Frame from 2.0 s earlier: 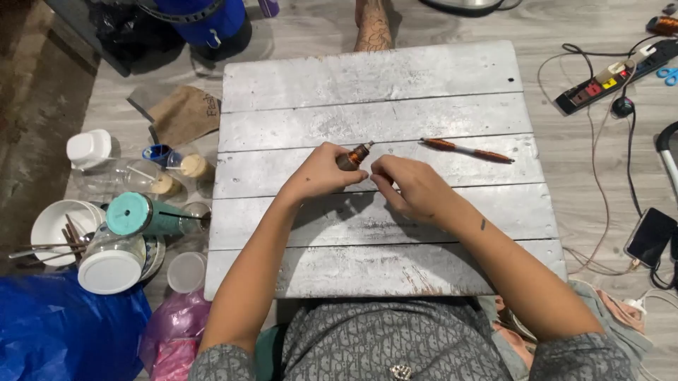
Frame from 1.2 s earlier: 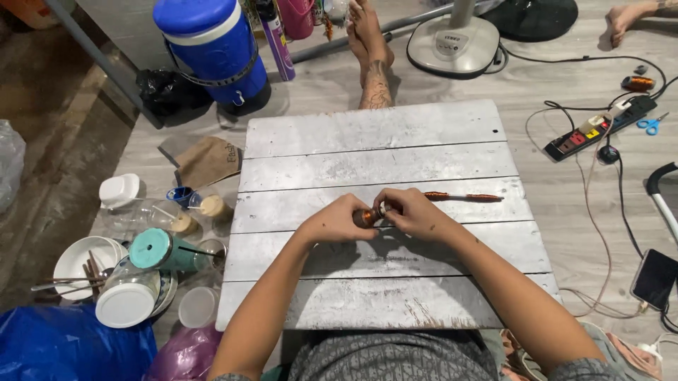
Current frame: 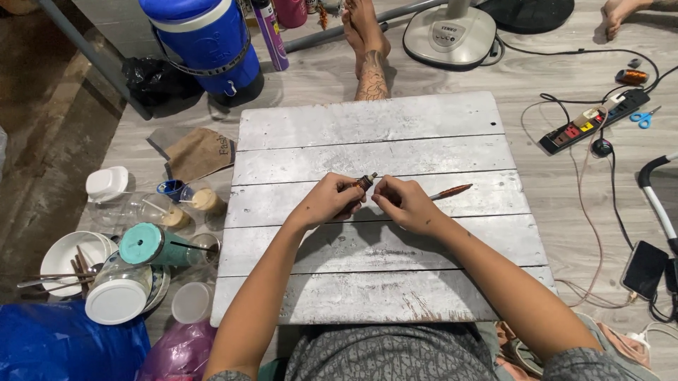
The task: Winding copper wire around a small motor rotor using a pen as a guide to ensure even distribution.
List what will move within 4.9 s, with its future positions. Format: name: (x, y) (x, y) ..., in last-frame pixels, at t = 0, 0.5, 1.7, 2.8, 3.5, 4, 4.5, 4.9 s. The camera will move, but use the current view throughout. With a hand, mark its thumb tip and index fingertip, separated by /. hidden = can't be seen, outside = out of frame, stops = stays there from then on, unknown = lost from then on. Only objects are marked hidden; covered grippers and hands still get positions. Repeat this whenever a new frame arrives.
small motor rotor with copper windings: (358, 187) (374, 219) (341, 172) (259, 148) (321, 163) (367, 191) (370, 209) (386, 237)
orange and silver pen: (436, 196) (436, 196) (409, 181) (453, 151) (441, 155) (450, 186) stops
left hand: (363, 194)/(358, 207) (380, 231)/(361, 238) (356, 175)/(351, 187) (267, 146)/(272, 152) (334, 161)/(333, 167) (385, 200)/(372, 194) (386, 223)/(369, 210) (392, 255)/(374, 247)
right hand: (378, 199)/(378, 199) (378, 205)/(382, 203) (405, 185)/(401, 176) (470, 161)/(460, 148) (457, 169)/(460, 164) (388, 208)/(382, 190) (387, 212)/(390, 212) (389, 213)/(392, 209)

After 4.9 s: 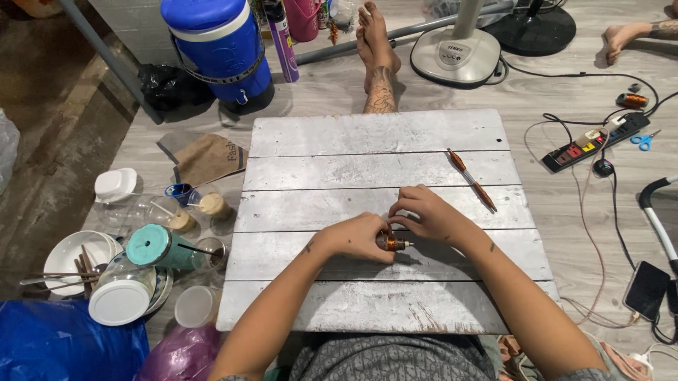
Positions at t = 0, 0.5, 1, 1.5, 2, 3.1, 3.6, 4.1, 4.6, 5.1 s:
small motor rotor with copper windings: (389, 242) (372, 202) (365, 206) (380, 231) (363, 199) (366, 199) (367, 202) (374, 226) (384, 249) (371, 197)
left hand: (395, 260)/(376, 252) (386, 219)/(372, 218) (378, 230)/(364, 221) (384, 255)/(369, 244) (374, 212)/(368, 201) (378, 210)/(371, 209) (379, 214)/(368, 213) (378, 244)/(369, 248) (384, 266)/(371, 266) (380, 209)/(375, 215)
right hand: (391, 219)/(395, 216) (391, 212)/(390, 210) (385, 215)/(385, 219) (384, 211)/(385, 210) (383, 214)/(381, 215) (386, 210)/(383, 207) (387, 212)/(386, 209) (384, 218)/(385, 219) (389, 219)/(390, 217) (393, 213)/(395, 210)

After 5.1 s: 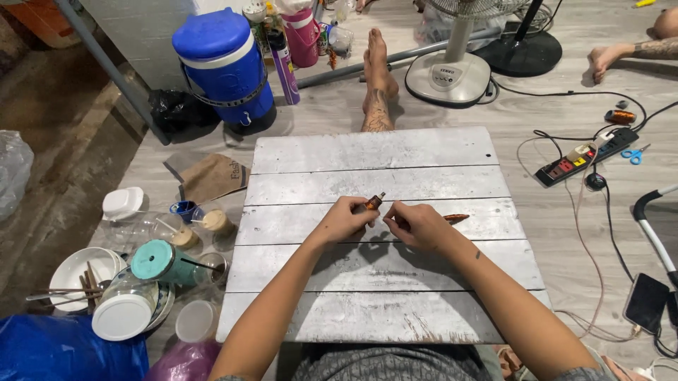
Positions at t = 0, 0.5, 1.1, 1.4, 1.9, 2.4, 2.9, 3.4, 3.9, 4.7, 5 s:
small motor rotor with copper windings: (368, 206) (354, 200) (253, 178) (229, 185) (245, 184) (320, 189) (342, 195) (358, 217) (361, 244) (342, 203) (339, 203)
left hand: (376, 218)/(372, 225) (361, 207)/(361, 193) (250, 166)/(258, 168) (223, 172)/(232, 173) (247, 172)/(252, 175) (333, 192)/(336, 193) (355, 202)/(359, 194) (366, 229)/(373, 197) (364, 262)/(369, 209) (345, 202)/(351, 191) (345, 199)/(350, 197)
right hand: (389, 222)/(390, 219) (389, 219)/(388, 217) (408, 199)/(402, 192) (445, 179)/(438, 173) (444, 190)/(440, 174) (436, 192)/(424, 176) (409, 199)/(407, 177) (377, 228)/(383, 229) (366, 234)/(370, 235) (367, 222)/(352, 205) (368, 226)/(356, 212)

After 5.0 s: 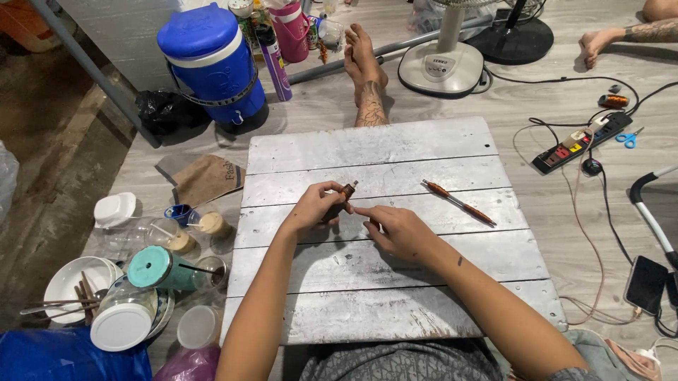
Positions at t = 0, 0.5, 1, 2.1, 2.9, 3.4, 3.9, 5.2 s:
left hand: (343, 197)/(347, 196) (339, 190)/(337, 189) (334, 186)/(342, 194) (327, 177)/(338, 180) (323, 176)/(336, 182) (331, 180)/(343, 184) (347, 181)/(356, 185) (353, 187)/(357, 190)
right hand: (367, 223)/(355, 210) (365, 226)/(368, 221) (366, 217)/(368, 214) (362, 221)/(355, 217) (349, 229)/(358, 242) (351, 227)/(345, 242) (351, 227)/(350, 244) (346, 233)/(344, 234)

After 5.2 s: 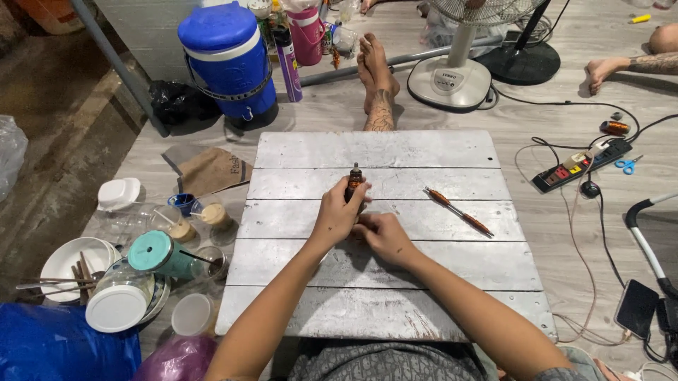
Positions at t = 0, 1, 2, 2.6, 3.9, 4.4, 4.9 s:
small motor rotor with copper windings: (354, 186) (357, 198) (360, 210) (349, 202) hidden (349, 191) (353, 190)
left hand: (365, 183)/(368, 187) (374, 202)/(365, 212) (372, 225)/(357, 206) (362, 212)/(357, 204) unknown
right hand: (353, 228)/(351, 229) (370, 209)/(373, 207) (368, 216)/(371, 211) (369, 216)/(369, 211) outside outside outside

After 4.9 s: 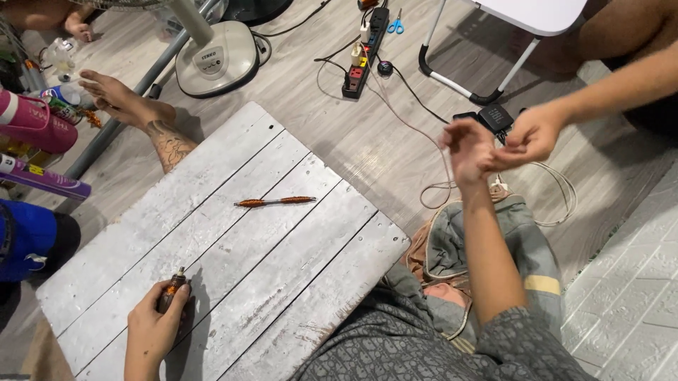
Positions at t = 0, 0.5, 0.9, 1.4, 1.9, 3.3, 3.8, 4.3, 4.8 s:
small motor rotor with copper windings: (169, 294) (173, 291) (175, 289) (176, 290) (140, 292) (165, 274) (183, 286) (175, 289) (185, 296)
left hand: (185, 290)/(179, 289) (188, 288)/(181, 287) (188, 287)/(183, 284) (188, 287)/(177, 286) (160, 280)/(144, 281) (192, 278)/(171, 267) (177, 298)/(161, 283) (188, 287)/(171, 278) (179, 304)/(163, 288)
right hand: (498, 144)/(452, 132) (324, 218)/(323, 218) (322, 217)/(321, 218) (210, 281)/(191, 268) (171, 280)/(162, 269) (184, 279)/(179, 275) (197, 268)/(193, 271) (188, 290)/(184, 287) (198, 283)/(198, 283)

